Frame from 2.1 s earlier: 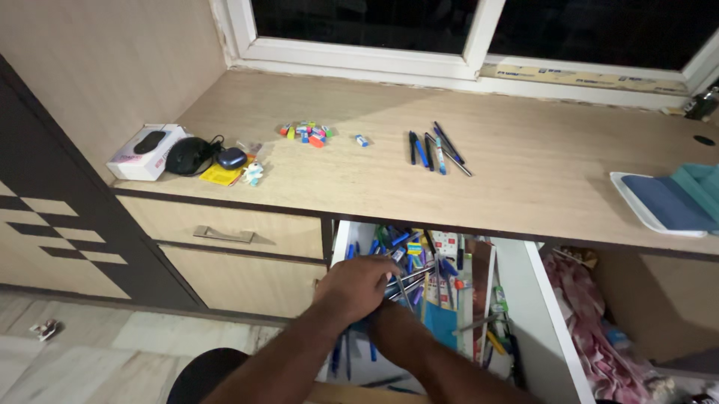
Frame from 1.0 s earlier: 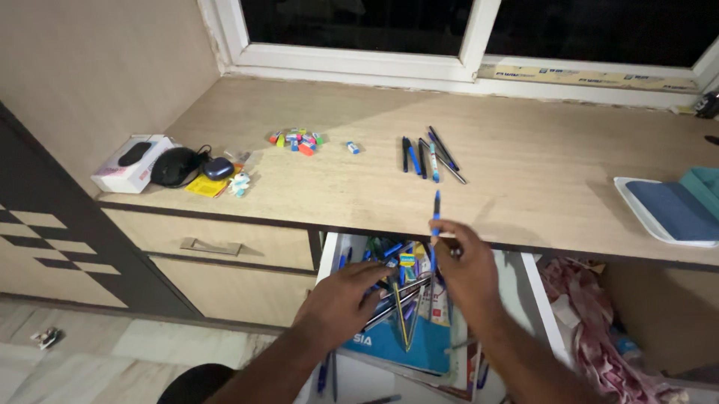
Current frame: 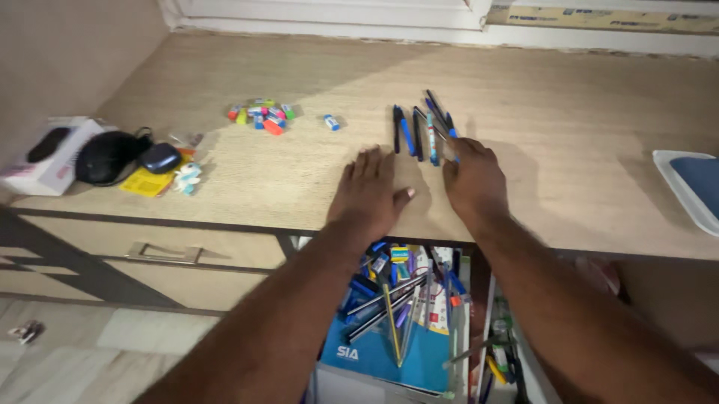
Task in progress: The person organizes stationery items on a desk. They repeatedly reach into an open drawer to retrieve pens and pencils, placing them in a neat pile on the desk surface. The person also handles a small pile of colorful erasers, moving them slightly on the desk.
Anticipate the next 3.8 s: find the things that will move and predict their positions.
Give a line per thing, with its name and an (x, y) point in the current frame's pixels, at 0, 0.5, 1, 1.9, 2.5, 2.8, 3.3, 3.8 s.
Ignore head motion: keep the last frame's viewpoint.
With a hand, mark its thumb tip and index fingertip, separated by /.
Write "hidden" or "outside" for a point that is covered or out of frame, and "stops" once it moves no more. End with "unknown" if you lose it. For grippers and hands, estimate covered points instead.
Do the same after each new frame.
blue pen: (453, 131) (435, 150) (438, 153) (432, 166) stops
yellow and black striped pencil: (392, 323) (392, 323) (392, 323) (392, 323) (393, 331) (393, 336) (394, 344) (410, 311)
left hand: (411, 191)/(388, 150) (413, 185)/(400, 144) (405, 182)/(385, 145) (385, 317)/(378, 257) (371, 367)/(381, 344) (371, 369)/(381, 354) (370, 359)/(389, 330) (377, 337)/(383, 287)
right hand: (449, 165)/(449, 140) (437, 162)/(433, 138) (455, 177)/(439, 144) (446, 279)/(442, 242) (403, 369)/(396, 359) (407, 373)/(399, 360) (407, 371)/(386, 350) (425, 339)/(411, 311)

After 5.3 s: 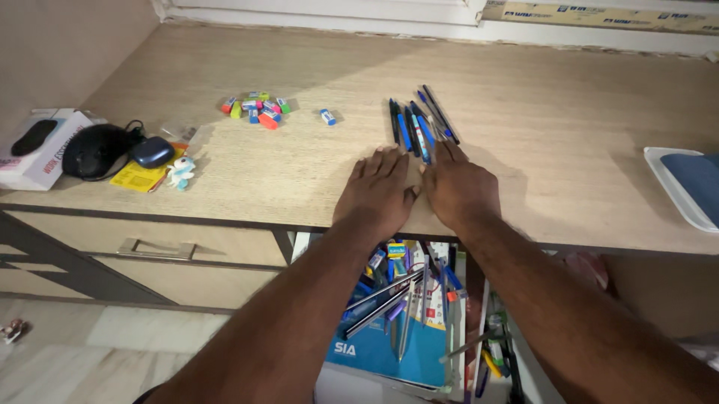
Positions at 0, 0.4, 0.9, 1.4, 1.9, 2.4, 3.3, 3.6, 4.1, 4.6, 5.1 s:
pale yellow and grey pencil: (406, 321) (406, 321) (406, 321) (406, 321) hidden hidden (379, 310) (387, 260) (360, 167) (366, 146) (368, 133)
left hand: (415, 191)/(404, 152) (408, 188)/(395, 149) (393, 228)/(392, 194) (392, 333)/(390, 291) (377, 358)/(383, 347) (379, 372)/(381, 361) (377, 334)/(385, 312) (383, 303)/(380, 243) (373, 197)/(369, 176) (371, 176)/(370, 156) (381, 160)/(371, 138)
right hand: (426, 169)/(439, 145) (425, 172)/(442, 134) (437, 212)/(444, 185) (422, 283)/(425, 243) (416, 359)/(398, 331) (407, 354)/(407, 342) (424, 337)/(417, 319) (431, 262)/(435, 226) (405, 211)/(418, 173) (405, 195)/(417, 160) (403, 198)/(416, 160)

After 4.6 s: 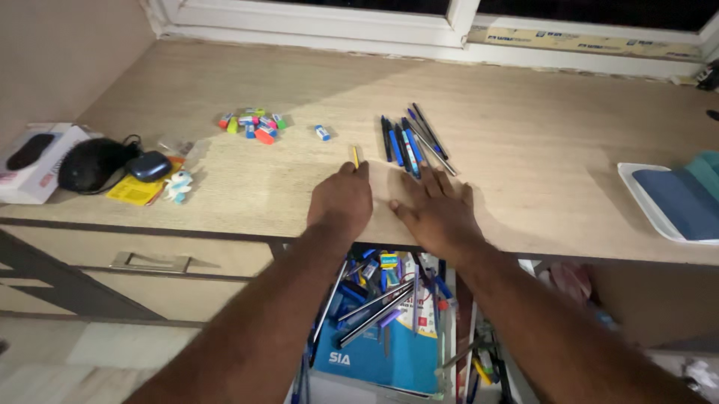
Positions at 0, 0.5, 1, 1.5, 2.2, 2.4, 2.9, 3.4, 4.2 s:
black and silver striped pencil: (375, 301) (375, 301) (375, 301) (375, 301) (375, 301) (375, 301) (375, 301) (375, 301) (384, 313)
left hand: (362, 188)/(361, 170) (371, 174)/(361, 152) (372, 171)/(364, 154) (369, 169)/(362, 143) (372, 186)/(360, 163) (386, 236)/(386, 223) (368, 328)/(373, 316) (350, 351)/(367, 324) (348, 351)/(356, 334)
right hand: (394, 207)/(405, 173) (392, 209)/(404, 173) (392, 206)/(409, 172) (391, 205)/(409, 174) (414, 203)/(410, 192) (420, 209)/(416, 198) (400, 324)/(396, 308) (405, 361)/(395, 344) (405, 359)/(399, 341)

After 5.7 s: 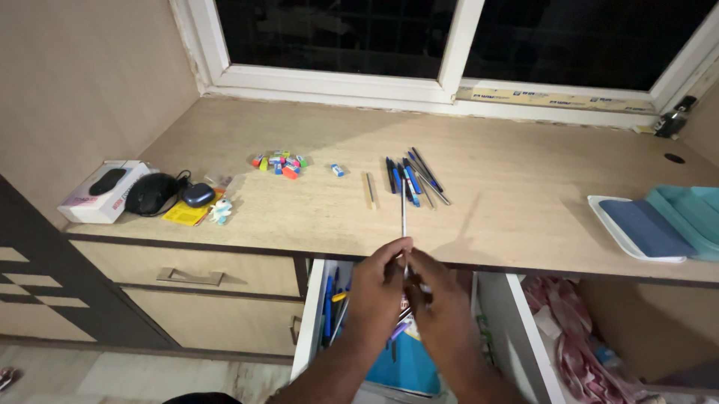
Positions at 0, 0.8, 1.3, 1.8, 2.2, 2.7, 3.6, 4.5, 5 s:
black and silver striped pencil: (403, 219) (417, 187) (405, 177) (411, 188) stops
black striped pencil: (388, 325) (388, 325) (388, 325) (388, 325) (388, 325) (388, 325) (388, 325) (433, 316) (435, 239)
left hand: (402, 257)/(408, 239) (393, 230)/(379, 201) (398, 223)/(387, 192) (395, 229)/(385, 192) (399, 276)/(388, 241) (379, 341)/(382, 335) (359, 359)/(363, 352) (403, 339)/(401, 343) (397, 278)/(396, 252)
right hand: (410, 288)/(409, 250) (427, 211)/(423, 201) (420, 204)/(410, 190) (423, 226)/(418, 201) (423, 260)/(420, 236) (403, 354)/(394, 329) (410, 367)/(406, 358) (413, 358)/(415, 341) (439, 279)/(440, 251)

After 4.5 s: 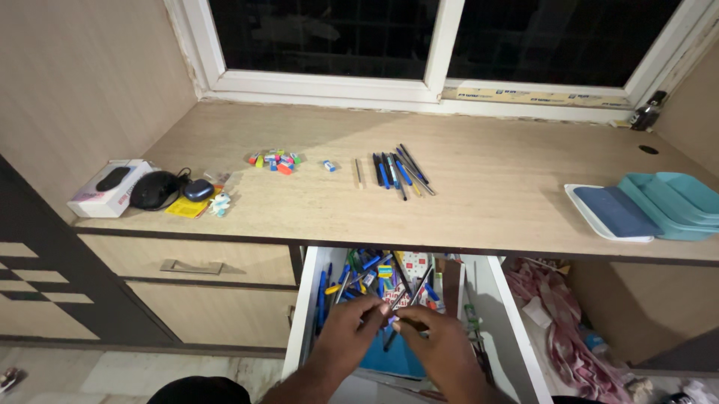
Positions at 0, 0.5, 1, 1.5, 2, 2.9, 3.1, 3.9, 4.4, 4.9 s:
black striped pencil: (417, 292) (417, 220) (412, 194) (397, 177) (394, 174) (401, 186) stops
black and white striped pencil: (388, 312) (388, 312) (388, 312) (388, 312) (388, 312) (388, 312) (388, 312) (388, 312) (381, 324) (400, 327)
left hand: (386, 310)/(385, 314) (380, 253)/(379, 229) (376, 225)/(367, 200) (386, 210)/(370, 185) (386, 202)/(372, 177) (373, 258)/(365, 223) (369, 282)/(368, 247) (372, 358)/(365, 338) (365, 360)/(358, 350) (383, 363)/(382, 350)
right hand: (396, 327)/(399, 313) (420, 254)/(421, 229) (414, 214)/(415, 199) (403, 195)/(403, 184) (398, 190)/(399, 176) (408, 235)/(408, 216) (406, 257)/(412, 228) (410, 338)/(402, 327) (409, 341)/(400, 329) (412, 327)/(404, 311)

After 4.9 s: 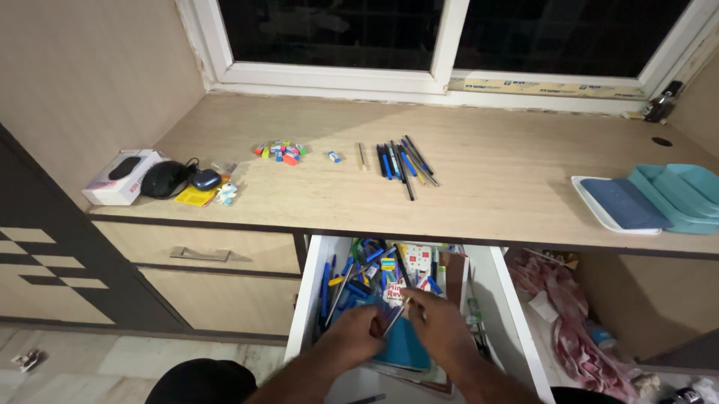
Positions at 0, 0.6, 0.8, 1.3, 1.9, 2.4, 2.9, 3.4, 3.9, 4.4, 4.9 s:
black and white striped pencil: (401, 310) (386, 266) (381, 248) (416, 204) (414, 178) (405, 166) (401, 160) (408, 165) stops
left hand: (384, 343)/(383, 331) (391, 298)/(393, 301) (389, 271)/(391, 274) (388, 220)/(391, 205) (386, 206)/(374, 178) (389, 194)/(374, 170) (389, 191)/(374, 165) (388, 218)/(373, 192) (422, 292)/(422, 264) (432, 345)/(429, 338) (433, 366)/(427, 353)
right hand: (413, 309)/(405, 294) (393, 294)/(387, 268) (397, 287)/(392, 264) (417, 226)/(420, 212) (417, 191)/(421, 184) (409, 178)/(413, 171) (408, 177)/(414, 168) (422, 216)/(413, 196) (429, 288)/(423, 259) (457, 339)/(450, 324) (451, 347)/(447, 351)

